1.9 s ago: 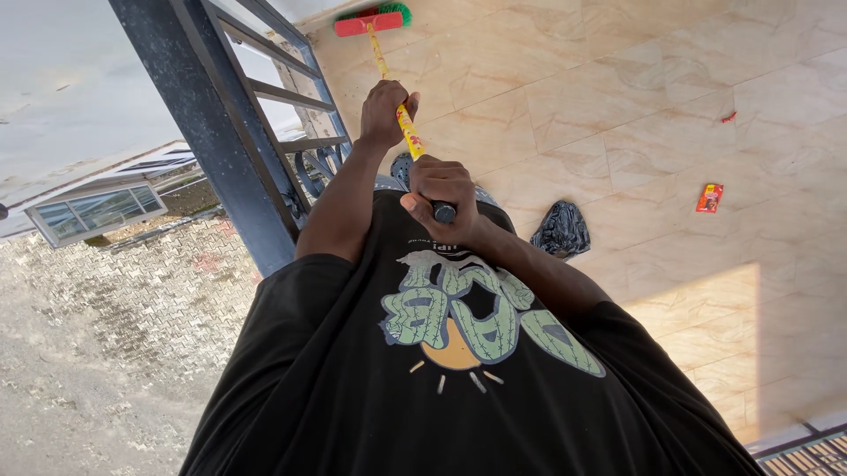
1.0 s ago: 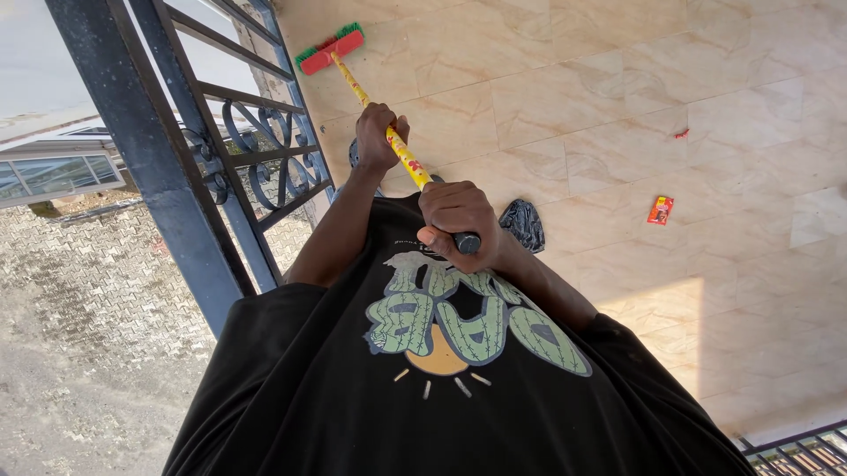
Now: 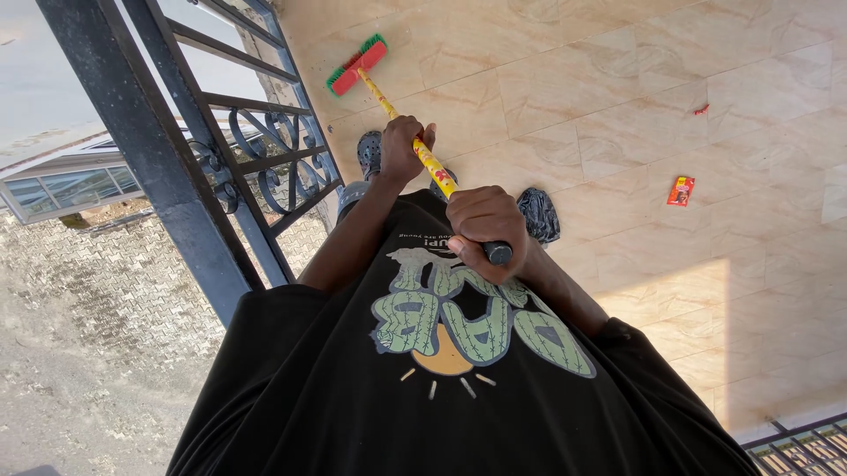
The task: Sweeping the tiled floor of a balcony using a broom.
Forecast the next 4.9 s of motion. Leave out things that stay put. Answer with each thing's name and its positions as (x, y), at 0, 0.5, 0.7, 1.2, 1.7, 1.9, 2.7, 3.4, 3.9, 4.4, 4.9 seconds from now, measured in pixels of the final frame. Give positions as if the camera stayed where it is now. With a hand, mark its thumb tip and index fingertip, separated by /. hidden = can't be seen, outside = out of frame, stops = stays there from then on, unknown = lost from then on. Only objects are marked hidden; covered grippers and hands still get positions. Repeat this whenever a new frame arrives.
broom with yellow handle and red-green head: (417, 144) (394, 94) (415, 114) (457, 157) (405, 145) (430, 166) (429, 146) (472, 232) (446, 173) (506, 243) (466, 237)
left hand: (436, 128)/(419, 142) (418, 95)/(398, 72) (431, 106)/(416, 107) (476, 139)/(452, 150) (415, 140)/(398, 138) (440, 159)/(422, 161) (436, 131)/(418, 132) (490, 213)/(467, 215) (451, 156)/(439, 151) (509, 217)/(490, 218) (463, 209)/(449, 209)
right hand: (456, 240)/(487, 243) (410, 177)/(440, 178) (429, 192)/(459, 192) (494, 266)/(522, 267) (441, 236)/(465, 228) (481, 252)/(505, 243) (474, 228)/(486, 240) (525, 363)/(537, 371) (462, 248)/(468, 262) (557, 328)/(556, 343) (510, 330)/(517, 334)

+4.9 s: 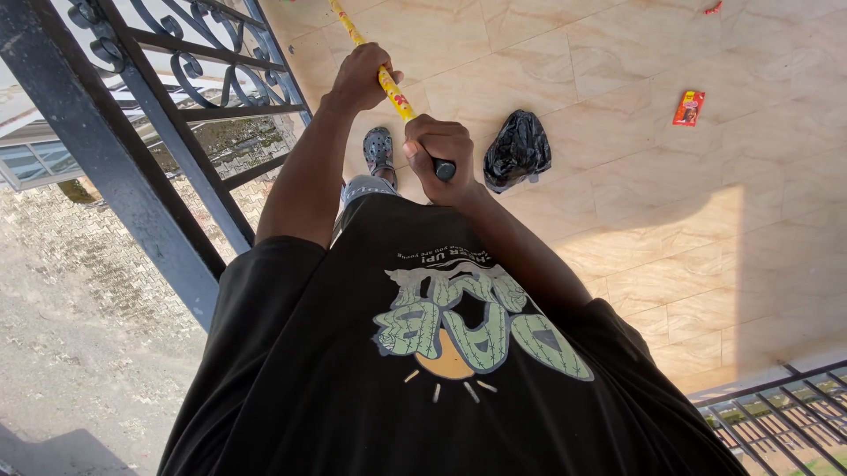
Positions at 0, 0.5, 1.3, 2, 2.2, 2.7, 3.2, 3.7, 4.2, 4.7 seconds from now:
broom with yellow handle and red-green head: (384, 77) (465, 169) (394, 156) (493, 217) (480, 195) (468, 177) (506, 206) (447, 202) (543, 229) (505, 164)
left hand: (402, 76)/(385, 75) (476, 152)/(456, 157) (408, 150)/(391, 142) (498, 190)/(478, 195) (484, 165)/(464, 171) (471, 153)/(459, 156) (513, 175)/(488, 186) (449, 190)/(433, 189) (535, 214)/(510, 218) (496, 146)/(481, 148)
right hand: (408, 146)/(424, 162) (513, 262)/(530, 275) (425, 237)/(441, 237) (562, 336)/(584, 334) (564, 317)/(579, 316) (505, 261)/(524, 270) (571, 325)/(591, 331) (511, 290)/(538, 288) (644, 361)/(668, 359) (571, 269)/(590, 273)

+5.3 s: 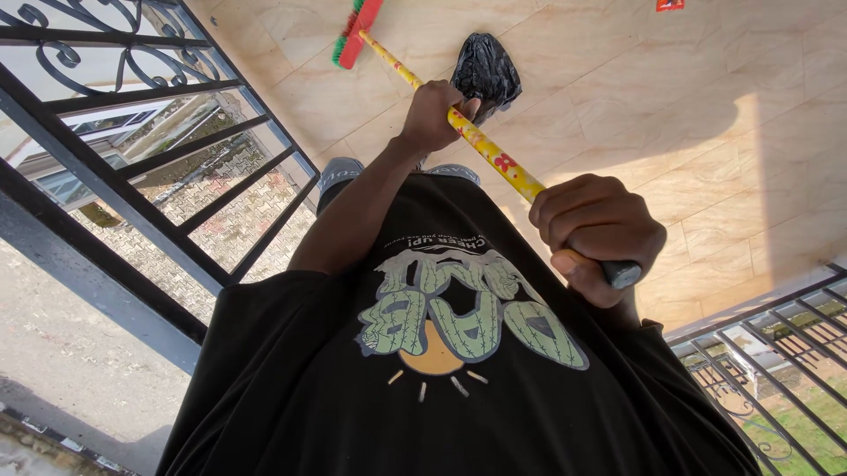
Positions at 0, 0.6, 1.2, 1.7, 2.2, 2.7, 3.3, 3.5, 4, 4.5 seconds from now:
broom with yellow handle and red-green head: (455, 118) (414, 154) (476, 138) (443, 104) (379, 85) (367, 141) (365, 148) (391, 157) (399, 154) (400, 133)
left hand: (476, 105)/(451, 117) (432, 143)/(416, 156) (477, 142)/(461, 143) (429, 140)/(440, 125) (383, 125)/(402, 128) (352, 158)/(356, 145) (344, 179)/(352, 170) (366, 192)/(370, 165) (405, 206)/(428, 179) (450, 199)/(459, 152)
right hand: (552, 255)/(580, 259) (491, 230)/(526, 218) (550, 215)/(573, 220) (487, 109)/(492, 124) (345, 9)/(354, 43) (300, 148)/(369, 149) (372, 115)/(383, 123) (405, 114)/(410, 122) (394, 117)/(389, 127) (396, 104)/(393, 116)

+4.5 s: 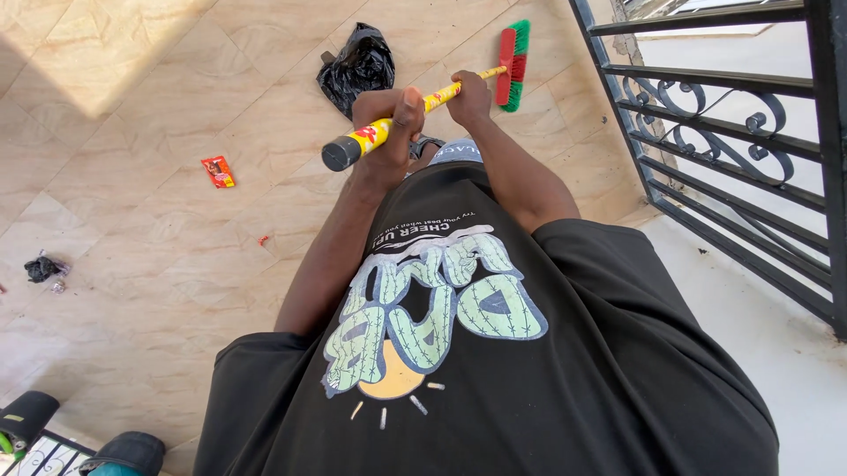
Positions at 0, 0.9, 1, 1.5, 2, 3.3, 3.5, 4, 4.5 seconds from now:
broom with yellow handle and red-green head: (454, 90) (461, 66) (441, 52) (349, 73) (301, 107) outside outside outside outside
black plastic bag: (357, 69) (357, 69) (357, 69) (357, 69) (288, 59) outside stops
left hand: (414, 93)/(406, 135) (391, 67)/(395, 108) (386, 62)/(389, 101) (264, 81)/(282, 125) (253, 93)/(255, 133) outside/(207, 19) outside outside outside
right hand: (450, 91)/(454, 76) (471, 67)/(472, 55) (451, 55)/(453, 41) (366, 72)/(371, 62) (332, 113)/(339, 104) (337, 15)/outside outside (468, 23)/(485, 16) outside

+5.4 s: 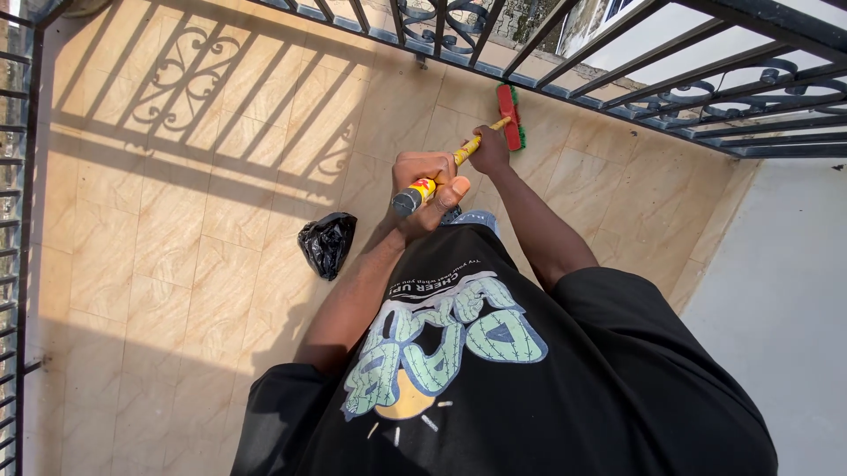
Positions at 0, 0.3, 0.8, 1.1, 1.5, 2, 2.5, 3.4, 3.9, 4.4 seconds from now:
broom with yellow handle and red-green head: (471, 144) (443, 138) (368, 193) (377, 214) (400, 208) (307, 229) (404, 158) (239, 100) (223, 147) (315, 251)
left hand: (461, 181)/(431, 192) (434, 170)/(404, 186) (387, 200)/(367, 232) (358, 234)/(341, 256) (351, 241)/(342, 262) (264, 272)/(265, 298) (326, 174)/(331, 204) (100, 17)/(148, 82) (131, 121)/(150, 163) (219, 401)/(207, 334)
right hand: (459, 144)/(474, 132) (436, 136)/(449, 122) (359, 198)/(361, 190) (380, 198)/(385, 185) (410, 202)/(416, 191) (329, 222)/(330, 211) (425, 158)/(429, 148) (283, 141)/(279, 132) (273, 166)/(269, 160) (321, 246)/(311, 250)

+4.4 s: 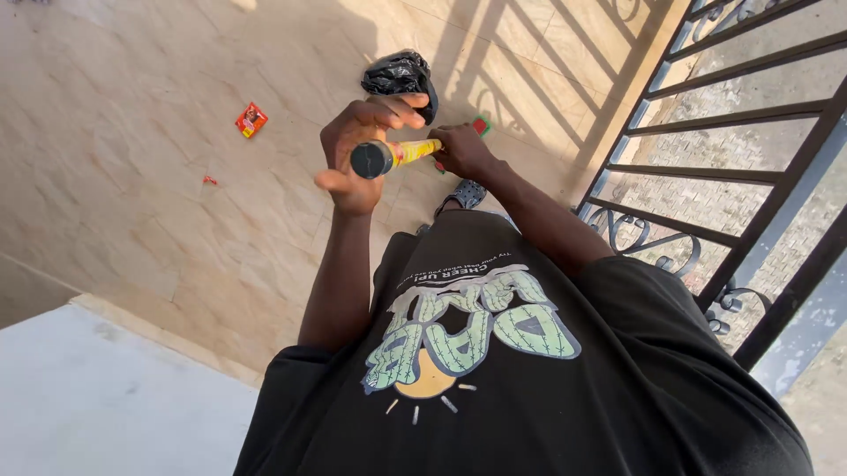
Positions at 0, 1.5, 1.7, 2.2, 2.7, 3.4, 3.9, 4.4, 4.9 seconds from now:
broom with yellow handle and red-green head: (430, 147) (350, 229) (351, 242) (379, 183) (368, 100) (375, 73) (318, 113) (296, 138) (233, 85)
black plastic bag: (400, 79) (400, 79) (400, 79) (400, 79) (400, 79) (332, 53) (402, 29) stops
left hand: (339, 172)/(399, 124) (367, 217)/(354, 216) (367, 228)/(354, 229) (386, 162)/(399, 179) (386, 81)/(393, 102) (384, 50)/(397, 75) (338, 103)/(350, 125) (320, 122)/(333, 139) (295, 59)/(295, 77)
right hand: (434, 154)/(431, 143) (327, 202)/(333, 187) (342, 210)/(350, 194) (356, 177)/(380, 171) (328, 25)/(378, 48) (324, 47)/(364, 36) (270, 2)/(328, 31) (230, 114)/(267, 112) (94, 89)/(151, 91)

